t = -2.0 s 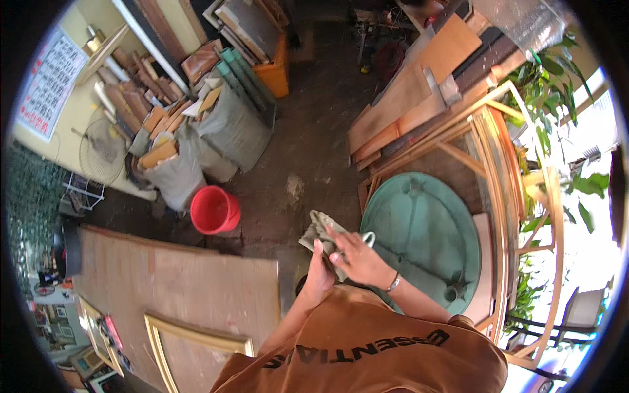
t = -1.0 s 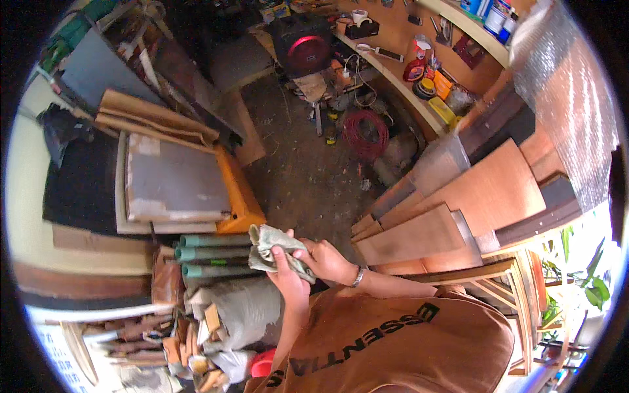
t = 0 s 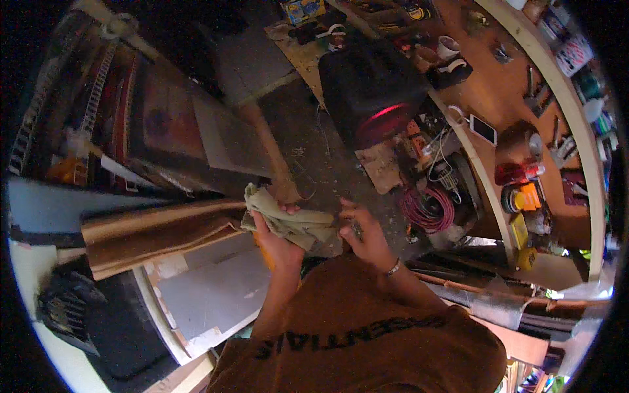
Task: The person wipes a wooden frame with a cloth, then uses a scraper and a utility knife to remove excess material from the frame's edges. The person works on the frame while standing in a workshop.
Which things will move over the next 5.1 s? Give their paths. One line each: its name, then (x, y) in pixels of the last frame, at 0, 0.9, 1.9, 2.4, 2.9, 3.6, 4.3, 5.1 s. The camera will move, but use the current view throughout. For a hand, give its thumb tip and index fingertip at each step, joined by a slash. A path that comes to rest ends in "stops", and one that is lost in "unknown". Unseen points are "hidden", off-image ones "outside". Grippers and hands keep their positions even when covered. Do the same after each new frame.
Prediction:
pale green cloth: (287, 220) (310, 37) (361, 37) (342, 33) (291, 62) (331, 7) (443, 194) (433, 330)
yellow utility knife: hidden hidden hidden (360, 22) (299, 51) (348, 1) (469, 178) (457, 333)
black-handled screwdriver: hidden hidden hidden hidden hidden (375, 28) (448, 234) (428, 350)
left hand: (252, 217)/(278, 209) (288, 21)/(307, 25) (395, 38)/(394, 40) (360, 23)/(360, 24) (298, 47)/(304, 53) (350, 1)/(359, 5) (465, 197)/(472, 195) (448, 338)/(445, 341)
right hand: (335, 237)/(337, 214) (323, 60)/(330, 46) (372, 70)/(379, 66) (389, 45)/(394, 42) (398, 47)/(406, 43) (366, 31)/(365, 27) (432, 242)/(453, 233) (433, 337)/(436, 341)

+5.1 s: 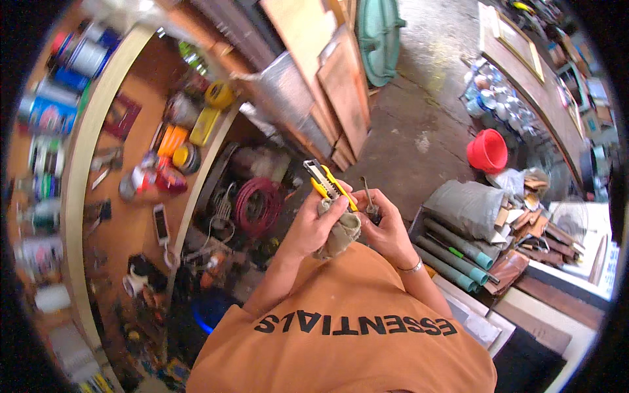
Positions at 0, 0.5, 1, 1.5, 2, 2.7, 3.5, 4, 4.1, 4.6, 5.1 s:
pale green cloth: (341, 233) (425, 137) (472, 51) (464, 7) outside outside outside (521, 2) (524, 7) (543, 34) (561, 68)
yellow utility knife: (330, 185) (421, 103) (462, 30) (464, 3) outside outside outside (524, 3) (528, 9) (549, 54) (568, 96)
black-handled screwdriver: (371, 203) (445, 126) (503, 67) (488, 30) outside outside outside (523, 3) (527, 9) (546, 50) (565, 91)
left hand: (342, 198)/(348, 192) (430, 114)/(435, 116) (453, 23)/(462, 31) outside/(463, 5) outside outside outside (524, 3)/(524, 5) (529, 10)/(528, 11) (548, 41)/(546, 40) (565, 76)/(563, 76)
right hand: (351, 214)/(355, 199) (429, 124)/(433, 126) (503, 68)/(493, 70) (489, 30)/(482, 32) (478, 1)/(474, 1) outside outside (523, 3)/(525, 4) (527, 8)/(529, 10) (547, 51)/(546, 52) (565, 92)/(564, 93)

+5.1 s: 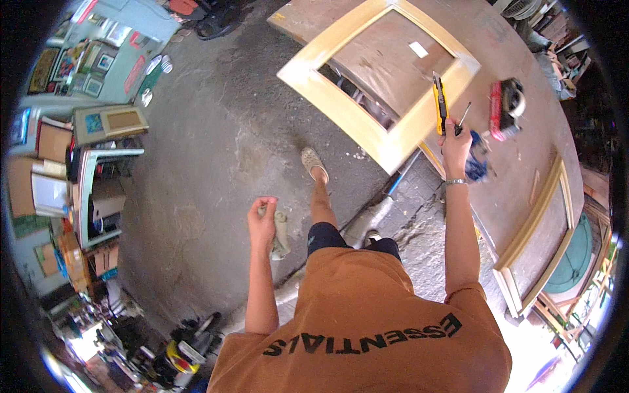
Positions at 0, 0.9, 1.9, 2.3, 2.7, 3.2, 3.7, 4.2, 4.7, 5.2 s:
pale green cloth: (280, 234) (311, 47) (272, 42) (270, 43) (270, 44) (271, 42) (312, 52) (312, 51) (310, 57) (258, 75)
yellow utility knife: (439, 104) (406, 64) stops
black-handled screwdriver: (462, 122) (329, 88) (331, 87) (325, 85) (324, 86) (321, 94) (320, 100) (319, 100) (365, 73) (383, 70)
wide light wooden frame: (425, 116) (326, 105) (324, 103) (321, 101) (320, 97) (318, 91) (317, 88) (315, 84) (329, 93) (329, 93)
left hand: (272, 197)/(275, 202) (331, 42)/(321, 32) (334, 40)/(317, 39) (335, 40)/(316, 40) (335, 40)/(315, 41) (336, 40)/(315, 40) (335, 42)/(313, 44) (338, 40)/(316, 43) (327, 45)/(314, 43) (306, 97)/(321, 78)
right hand: (447, 119)/(447, 121) (337, 96)/(333, 85) (333, 90)/(331, 86) (330, 89)/(330, 86) (329, 92)/(329, 86) (320, 100)/(323, 90) (317, 108)/(321, 98) (315, 108)/(320, 98) (358, 77)/(363, 71) (379, 76)/(383, 61)

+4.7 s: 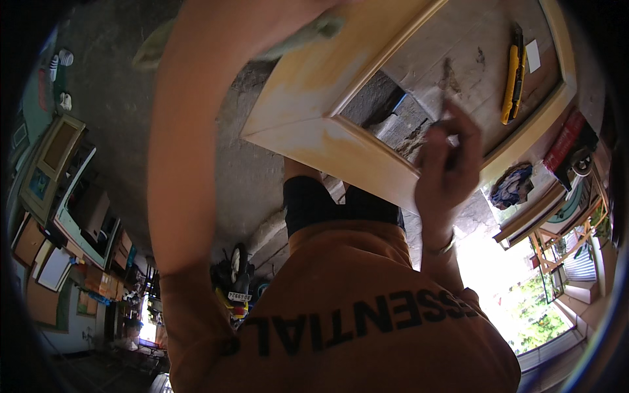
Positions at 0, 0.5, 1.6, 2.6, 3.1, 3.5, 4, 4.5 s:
pale green cloth: (300, 37) (186, 160) (198, 208) (191, 121) (167, 38) hidden (572, 102) hidden
black-handled screwdriver: (449, 108) (473, 81) (469, 84) (479, 98) stops
wide light wooden frame: (319, 103) (319, 103) (319, 103) (319, 103) (381, 171) (516, 135) hidden hidden
left hand: outside (316, 151)/(346, 112) (335, 196)/(317, 173) (262, 40)/(229, 67) unknown
right hand: (437, 127)/(446, 100) (463, 91)/(483, 68) (452, 94)/(481, 72) (387, 157)/(400, 141) (463, 192)/(463, 190) (490, 176)/(460, 175) (567, 276)/(542, 269) unknown

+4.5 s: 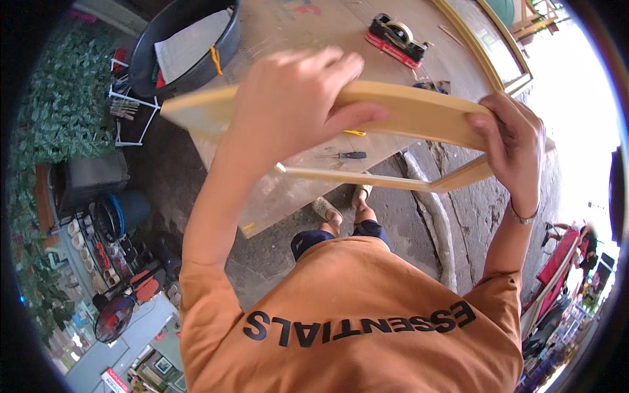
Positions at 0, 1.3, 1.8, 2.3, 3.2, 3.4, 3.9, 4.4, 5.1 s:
wide light wooden frame: (403, 110) (300, 73) (323, 74) (352, 152) (358, 63) (356, 63) (356, 64) (354, 62) (351, 59)
dark folded sandpaper piece: hidden (438, 92) (439, 123) (384, 126) (378, 129) (380, 129) (378, 131) (419, 102) (413, 97)
gray-brown sandpaper piece: (446, 86) (446, 86) (446, 86) (446, 86) (446, 86) (446, 86) (446, 86) (446, 86) (449, 110)
left hand: (377, 117)/(354, 67) (181, 219)/(159, 231) (284, 138)/(238, 146) (313, 78)/(251, 65) (384, 91)/(324, 108) (386, 94)/(323, 110) (385, 89)/(321, 103) (372, 93)/(311, 106) (376, 91)/(319, 115)
right hand: (470, 110)/(481, 114) (432, 92)/(441, 92) (438, 126)/(441, 121) (384, 140)/(385, 120) (384, 138)/(383, 117) (385, 137)/(386, 116) (383, 139)/(383, 119) (418, 119)/(427, 99) (456, 109)/(453, 104)

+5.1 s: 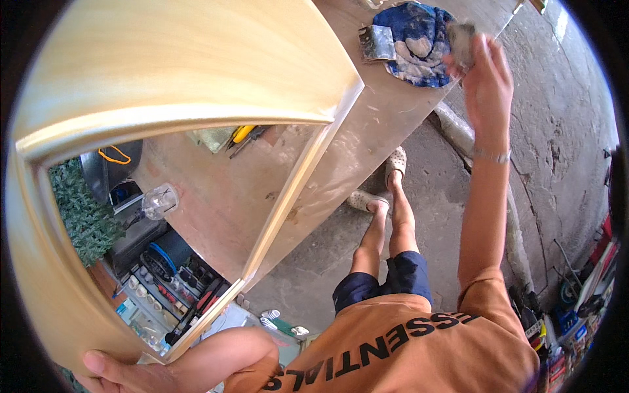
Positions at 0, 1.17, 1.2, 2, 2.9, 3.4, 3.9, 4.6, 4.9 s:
wide light wooden frame: (182, 79) (204, 61) (205, 61) (202, 66) (210, 63) (199, 59) (205, 59) (206, 64) (210, 63)
gray-brown sandpaper piece: (461, 44) (322, 152) (321, 146) (351, 150) (315, 154) (345, 157) (336, 165) (310, 142) (309, 146)
left hand: (90, 360)/(106, 359) (74, 359)/(92, 348) (75, 359)/(91, 349) (86, 367)/(98, 358) (86, 369)/(97, 359) (72, 349)/(73, 339) (70, 344)/(66, 333) (76, 359)/(87, 353) (81, 362)/(97, 358)
right hand: (476, 41)/(466, 30) (341, 156)/(317, 127) (341, 156)/(318, 127) (347, 181)/(341, 159) (348, 163)/(312, 134) (350, 170)/(330, 151) (346, 168)/(338, 172) (337, 171)/(318, 133) (340, 162)/(316, 130)

